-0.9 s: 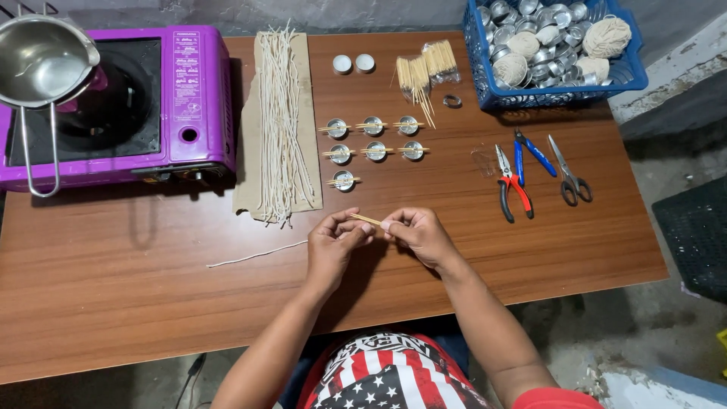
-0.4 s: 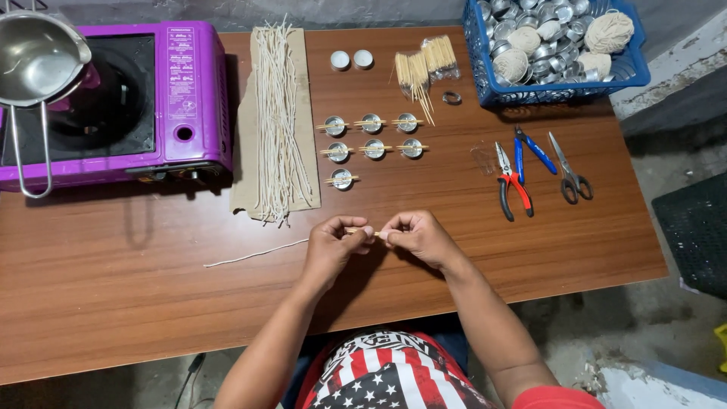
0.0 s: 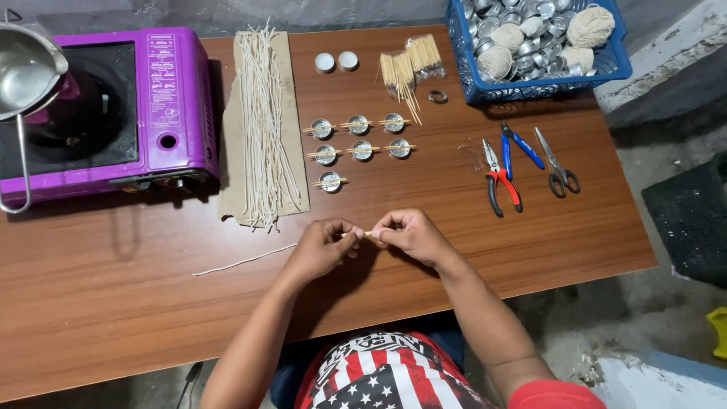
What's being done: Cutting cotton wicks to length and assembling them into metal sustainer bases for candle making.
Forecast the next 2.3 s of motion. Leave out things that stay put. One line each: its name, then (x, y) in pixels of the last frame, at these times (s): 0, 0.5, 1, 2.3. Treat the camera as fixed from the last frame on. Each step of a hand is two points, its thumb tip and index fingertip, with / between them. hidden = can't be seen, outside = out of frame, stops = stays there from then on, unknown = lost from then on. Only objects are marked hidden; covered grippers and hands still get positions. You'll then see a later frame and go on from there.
pair of wooden toothpicks: (361, 234) (355, 223) stops
left hand: (357, 237)/(361, 237) (355, 224)/(358, 227) stops
right hand: (377, 237)/(372, 232) (416, 197)/(412, 189) (467, 146)/(469, 146) (462, 153)/(464, 152)

